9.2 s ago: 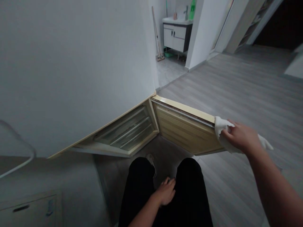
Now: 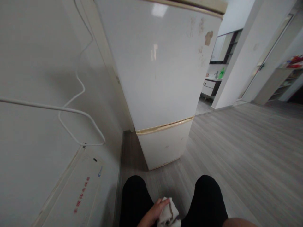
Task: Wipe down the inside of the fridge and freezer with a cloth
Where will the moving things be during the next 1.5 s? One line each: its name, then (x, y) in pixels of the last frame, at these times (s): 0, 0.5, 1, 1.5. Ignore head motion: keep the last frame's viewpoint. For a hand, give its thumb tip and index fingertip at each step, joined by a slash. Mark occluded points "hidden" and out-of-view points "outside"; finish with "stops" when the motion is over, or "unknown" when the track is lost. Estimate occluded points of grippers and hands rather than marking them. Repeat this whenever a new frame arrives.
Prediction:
white cleaning cloth: (168, 213) (168, 213) (160, 196) (170, 181)
left hand: (169, 198)/(168, 202) (168, 198)/(167, 203) (158, 187)/(161, 185) (166, 198)/(169, 186)

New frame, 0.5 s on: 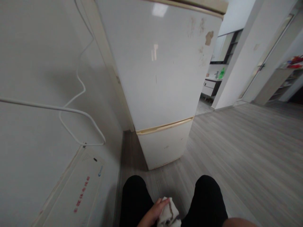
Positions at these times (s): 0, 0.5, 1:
white cleaning cloth: (168, 213) (160, 196) (170, 181)
left hand: (169, 198)/(167, 203) (158, 187)/(161, 185) (166, 198)/(169, 186)

